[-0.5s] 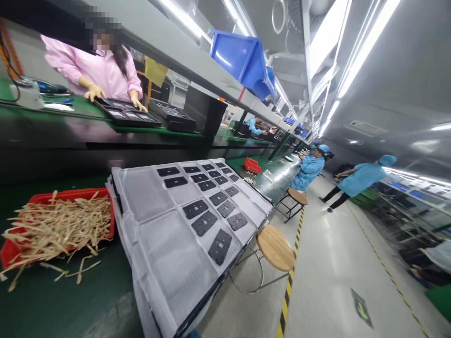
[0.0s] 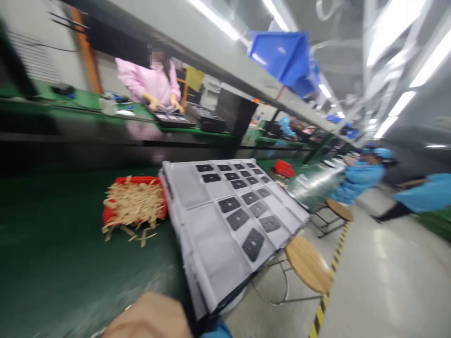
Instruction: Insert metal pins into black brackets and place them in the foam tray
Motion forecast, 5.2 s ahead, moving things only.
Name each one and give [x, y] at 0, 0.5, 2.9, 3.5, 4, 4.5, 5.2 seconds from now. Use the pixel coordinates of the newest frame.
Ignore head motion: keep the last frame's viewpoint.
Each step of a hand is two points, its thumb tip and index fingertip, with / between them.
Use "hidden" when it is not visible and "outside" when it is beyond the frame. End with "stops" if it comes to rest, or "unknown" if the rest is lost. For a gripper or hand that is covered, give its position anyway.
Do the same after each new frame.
black plastic bracket: hidden hidden outside [69, 189] stops

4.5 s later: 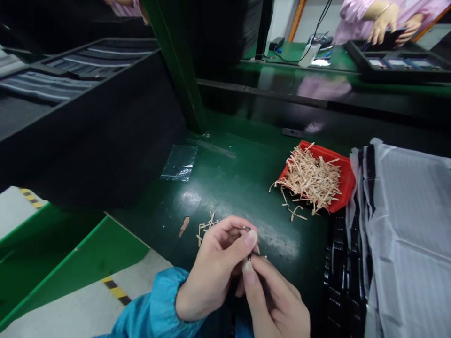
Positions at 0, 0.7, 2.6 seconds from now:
black plastic bracket: outside outside [268, 228]
thin metal pin strip: [249, 246] [155, 192] hidden
left hand: [258, 232]/[254, 233] [154, 189]/[155, 190] [267, 241]/[261, 227]
right hand: [245, 267]/[236, 269] [268, 269]/[255, 258] [283, 271]/[283, 275]

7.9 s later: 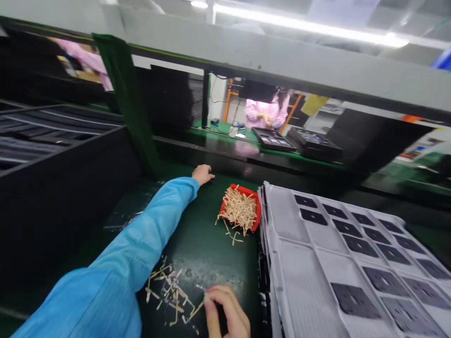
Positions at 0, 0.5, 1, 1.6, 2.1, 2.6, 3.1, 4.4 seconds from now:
black plastic bracket: [211, 176] [200, 187] [200, 187] [200, 187] [200, 187] [200, 187] hidden hidden
black plastic bracket: [354, 300] [354, 300] [354, 300] [354, 300] [354, 300] [354, 300] hidden [202, 301]
thin metal pin strip: hidden hidden [191, 273] [189, 284] [117, 248] [200, 312] hidden hidden
left hand: [220, 171]/[217, 165] [169, 263]/[176, 263] [180, 259]/[179, 267] [182, 270]/[184, 285] [125, 247]/[139, 247] [182, 324]/[189, 249] [374, 294]/[365, 288] [208, 301]/[208, 296]

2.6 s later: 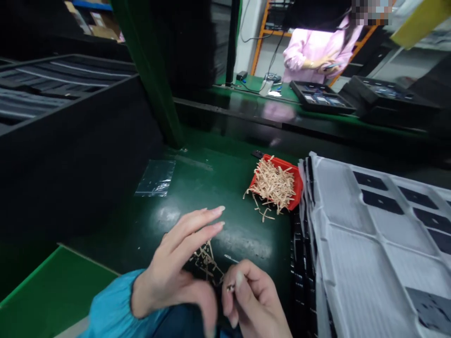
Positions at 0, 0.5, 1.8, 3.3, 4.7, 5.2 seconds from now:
black plastic bracket: [431, 310] hidden [231, 275] [231, 272] [241, 272] [239, 271]
left hand: [216, 308]/[219, 229] outside [239, 278]/[237, 269] [234, 268]/[242, 266] [231, 256]/[232, 272] [234, 256]/[234, 271]

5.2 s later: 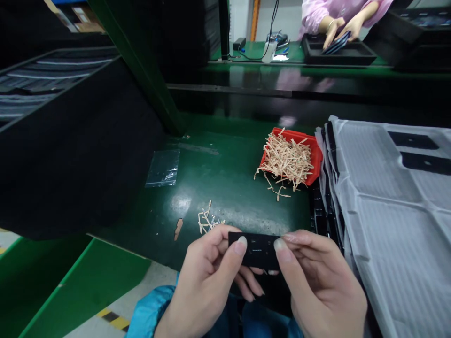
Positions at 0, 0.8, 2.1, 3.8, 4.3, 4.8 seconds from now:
black plastic bracket: [255, 251] [254, 243] [247, 253] hidden hidden [272, 285]
left hand: [249, 237]/[250, 251] [243, 237]/[253, 242] [239, 251]/[260, 241] unknown
right hand: [279, 244]/[284, 240] [276, 249]/[277, 242] [262, 247]/[264, 260] unknown

